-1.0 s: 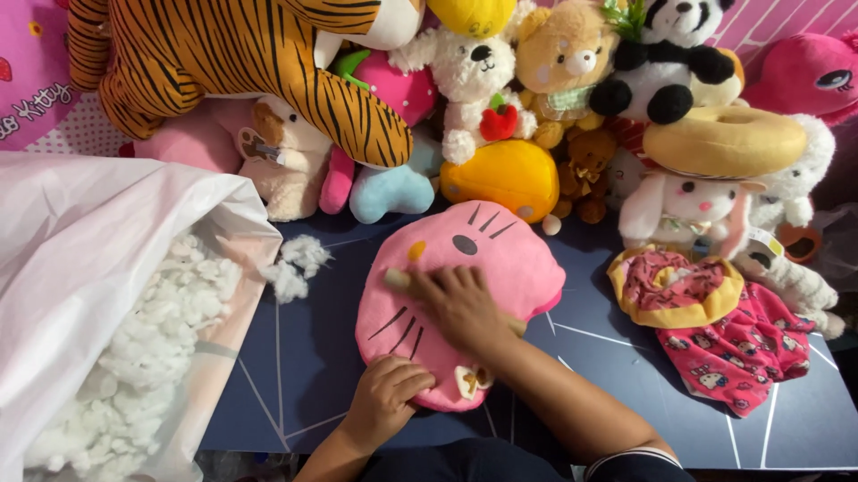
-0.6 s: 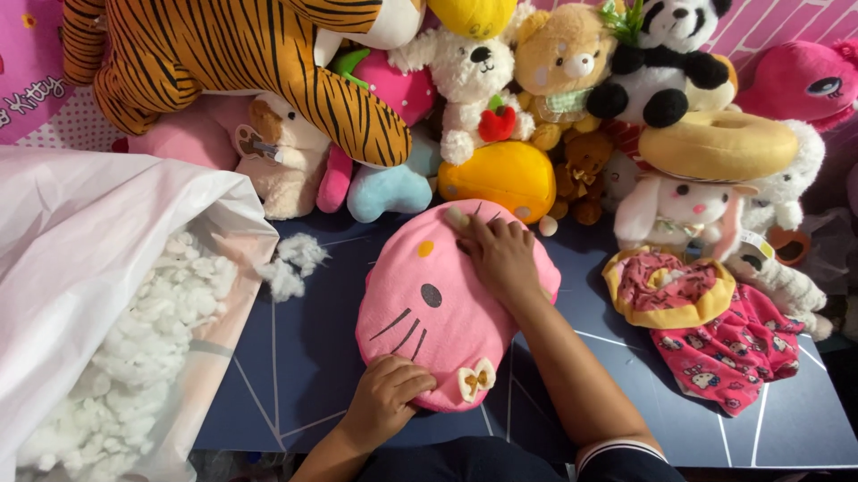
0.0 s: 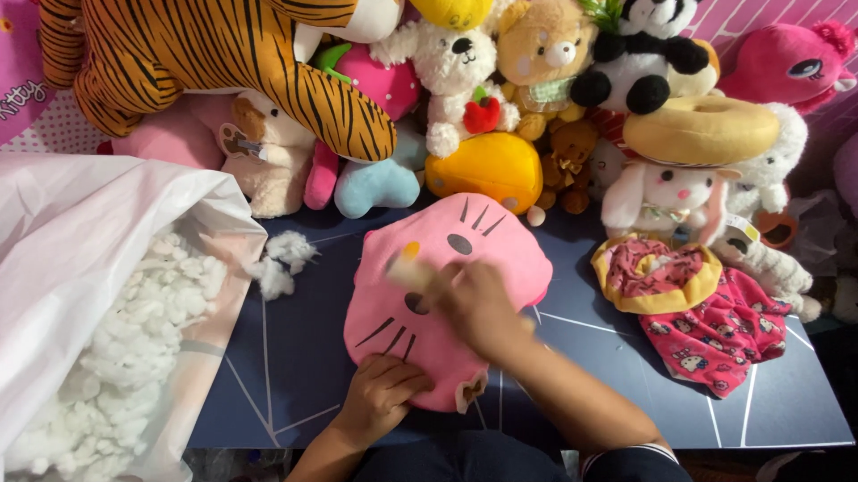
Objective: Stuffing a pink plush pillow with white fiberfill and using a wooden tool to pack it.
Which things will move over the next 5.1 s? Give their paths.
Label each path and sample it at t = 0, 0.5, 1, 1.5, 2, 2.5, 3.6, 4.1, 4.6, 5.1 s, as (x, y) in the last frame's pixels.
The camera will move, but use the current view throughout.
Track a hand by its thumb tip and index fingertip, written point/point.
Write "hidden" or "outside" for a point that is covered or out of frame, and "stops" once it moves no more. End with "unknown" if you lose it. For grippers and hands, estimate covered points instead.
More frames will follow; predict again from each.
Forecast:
pink Hello Kitty plush pillow: (440, 295) (438, 297) (434, 295) (423, 300) (429, 296) (429, 292) (429, 296) (429, 295) (431, 298) (424, 294)
wooden stick tool: (461, 297) (464, 268) (520, 242) (498, 268) (485, 257) (545, 237) (464, 279) (525, 251) (461, 280) (500, 239)
left hand: (404, 388)/(429, 385) (398, 396)/(421, 386) (387, 395)/(414, 381) (375, 315)/(371, 289) (429, 288)/(397, 243) (436, 299)/(396, 245) (433, 304)/(394, 247) (440, 306)/(397, 248) (433, 309)/(395, 251) (425, 302)/(387, 244)
right hand: (436, 271)/(435, 288) (428, 262)/(430, 234) (489, 226)/(498, 201) (466, 255)/(475, 220) (450, 249)/(450, 224) (507, 222)/(520, 201) (446, 269)/(434, 241) (491, 233)/(503, 217) (440, 275)/(430, 245) (471, 236)/(483, 211)

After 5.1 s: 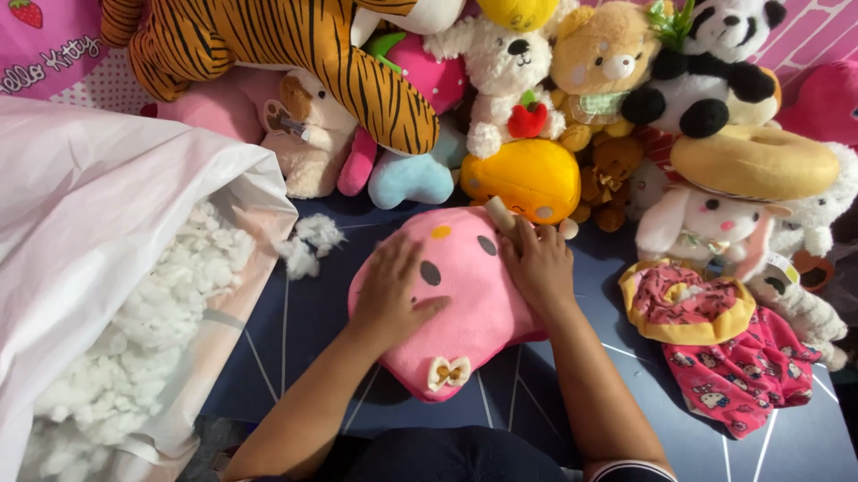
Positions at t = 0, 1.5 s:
wooden stick tool: (531, 249) (482, 285)
left hand: (450, 303)/(420, 240) (409, 395)/(421, 411)
right hand: (502, 243)/(516, 219) (460, 282)/(452, 244)

